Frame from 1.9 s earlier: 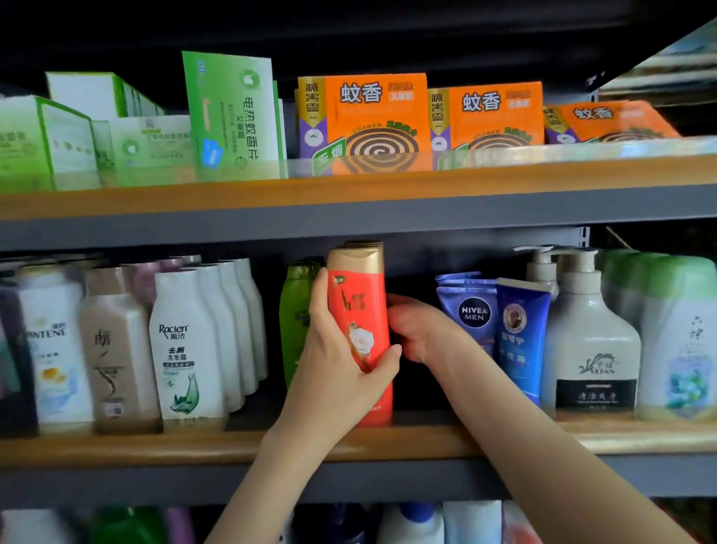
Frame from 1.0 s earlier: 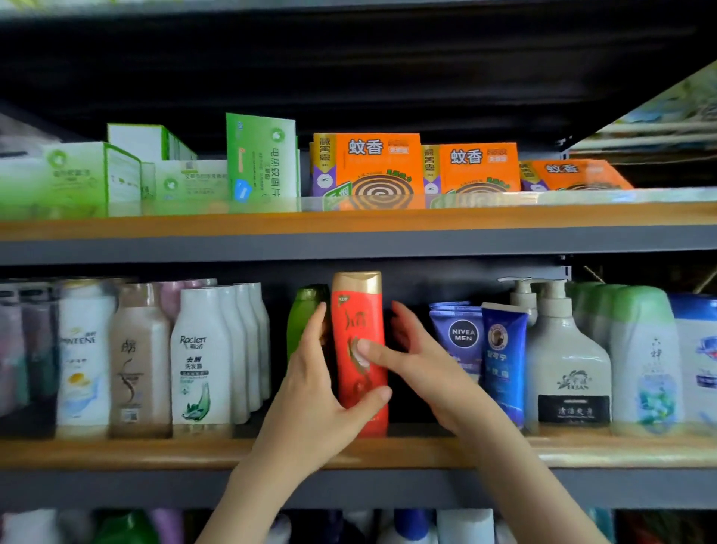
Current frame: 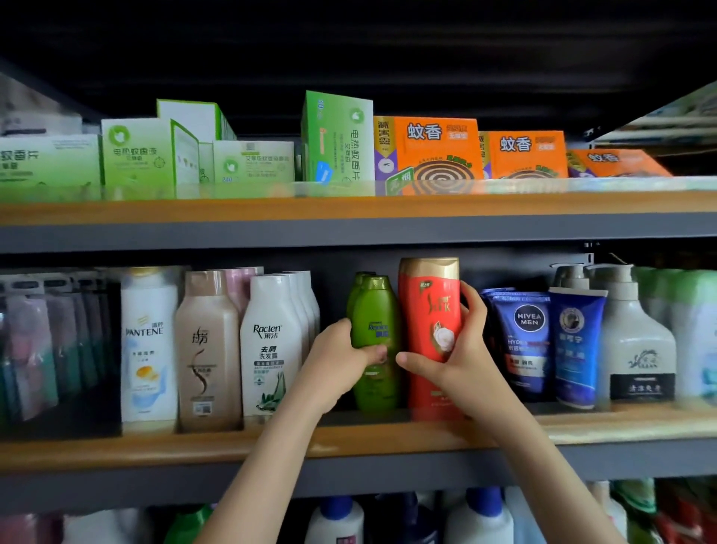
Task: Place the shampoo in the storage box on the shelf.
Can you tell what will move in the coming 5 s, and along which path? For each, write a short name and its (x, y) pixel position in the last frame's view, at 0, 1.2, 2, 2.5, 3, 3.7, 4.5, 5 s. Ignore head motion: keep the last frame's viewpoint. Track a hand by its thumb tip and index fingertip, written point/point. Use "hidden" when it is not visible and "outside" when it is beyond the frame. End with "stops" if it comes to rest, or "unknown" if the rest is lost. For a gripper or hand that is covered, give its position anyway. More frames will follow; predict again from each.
red shampoo bottle with gold cap: (431, 337) (418, 339) (441, 340) (442, 340) (434, 341) (434, 338) (445, 339) (447, 338)
green shampoo bottle: (376, 342) (372, 346) (391, 347) stops
green shampoo bottle: (354, 314) (354, 314) (354, 314) (354, 314) (363, 327) (370, 332) (362, 343) (370, 343)
left hand: (385, 348)/(376, 337) (384, 332)/(359, 312) (403, 358)/(383, 343) (362, 314)/(338, 279) (360, 322)/(324, 280) (381, 317)/(358, 305) (378, 261)/(385, 302) (360, 260)/(418, 305)
right hand: (396, 362)/(447, 282) (395, 339)/(434, 265) (413, 379)/(425, 314) (426, 384)/(430, 309) (424, 393)/(428, 311) (409, 382)/(428, 311) (429, 359)/(429, 306) (423, 362)/(412, 317)

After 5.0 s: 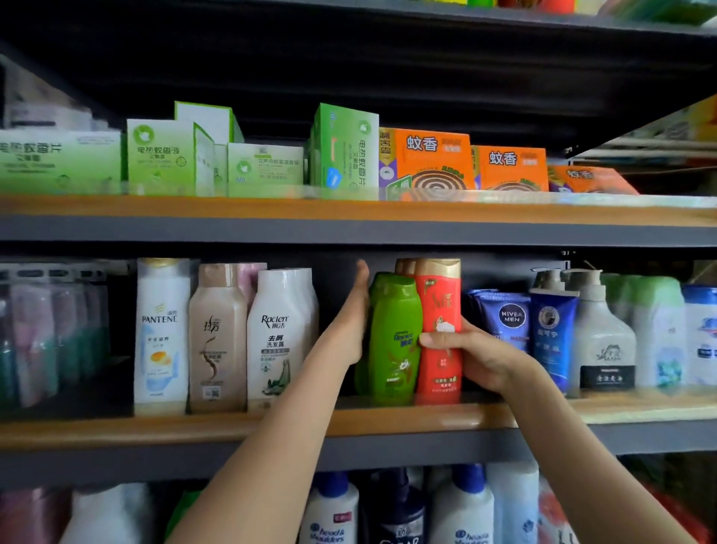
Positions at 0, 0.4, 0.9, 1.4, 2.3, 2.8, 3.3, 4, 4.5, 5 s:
red shampoo bottle with gold cap: (439, 331) (432, 329) (436, 330) (439, 329) (438, 328) (433, 328) (413, 328) stops
green shampoo bottle: (395, 339) (395, 339) (389, 336) (384, 338) (388, 337) (385, 337) (364, 337) (364, 338) (365, 317) (366, 326)
green shampoo bottle: (370, 334) (366, 330) (364, 321) (359, 323) (363, 323) (359, 325) hidden hidden hidden hidden
red shampoo bottle with gold cap: (401, 292) (404, 293) (408, 294) (410, 303) (409, 300) (404, 296) (384, 304) (388, 301) hidden hidden
left hand: (361, 258)/(412, 301) (351, 264)/(401, 300) (426, 349)/(360, 285) (406, 339)/(380, 305) (411, 363)/(362, 317) (398, 367)/(373, 337) (394, 357)/(359, 320) (392, 343)/(359, 311) (433, 357)/(385, 289) (423, 355)/(382, 282)
right hand: (419, 351)/(407, 312) (408, 342)/(428, 285) (417, 347)/(402, 314) (430, 350)/(401, 316) (430, 374)/(421, 355) (423, 379)/(416, 362) (397, 365)/(384, 339) (443, 290)/(424, 302) (414, 323)/(407, 316) (406, 315)/(399, 306)

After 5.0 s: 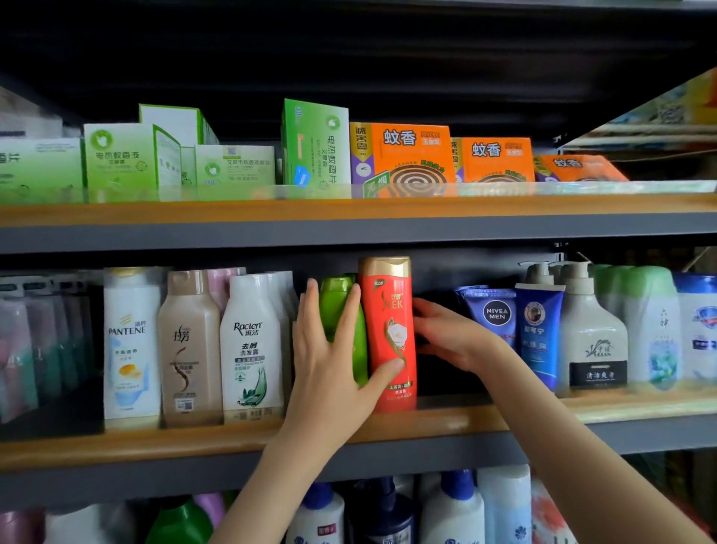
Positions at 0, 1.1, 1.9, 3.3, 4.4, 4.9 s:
green shampoo bottle: (341, 331) (341, 351) (340, 355) (344, 343) stops
red shampoo bottle with gold cap: hidden (414, 320) (423, 321) hidden (434, 371) (442, 379)
left hand: (400, 359)/(356, 284) (395, 289)/(376, 256) (392, 293)/(371, 256) (389, 366)/(363, 280) (386, 367)/(367, 292) (389, 369)/(367, 292)
right hand: (389, 317)/(383, 307) (399, 277)/(386, 256) (412, 271)/(417, 261) (413, 339)/(399, 327) (419, 352)/(413, 344) (414, 375)/(416, 382)

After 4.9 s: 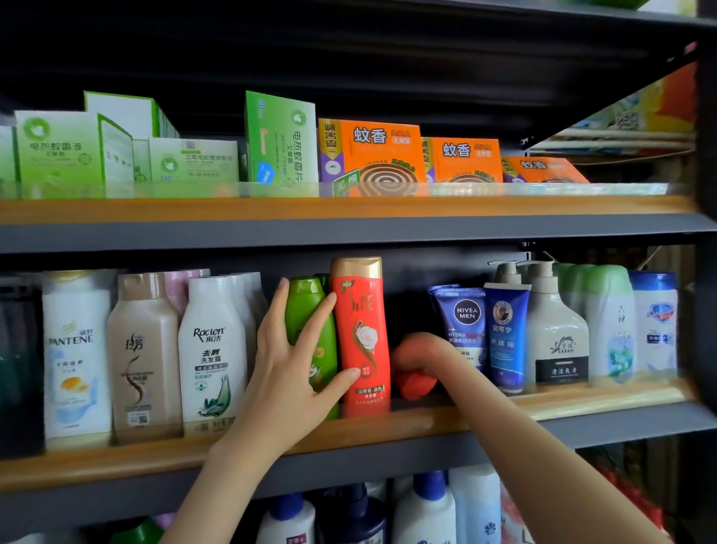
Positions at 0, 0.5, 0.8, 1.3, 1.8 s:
red shampoo bottle with gold cap: (414, 379) (389, 308) (379, 321) hidden hidden
left hand: (359, 373)/(335, 294) (357, 375)/(339, 298) (358, 375)/(339, 297) (356, 377)/(308, 286) (360, 379)/(284, 282)
right hand: (386, 376)/(389, 382) (365, 336)/(360, 328) (352, 333)/(339, 328) (381, 285)/(356, 309) (358, 373)/(361, 299)

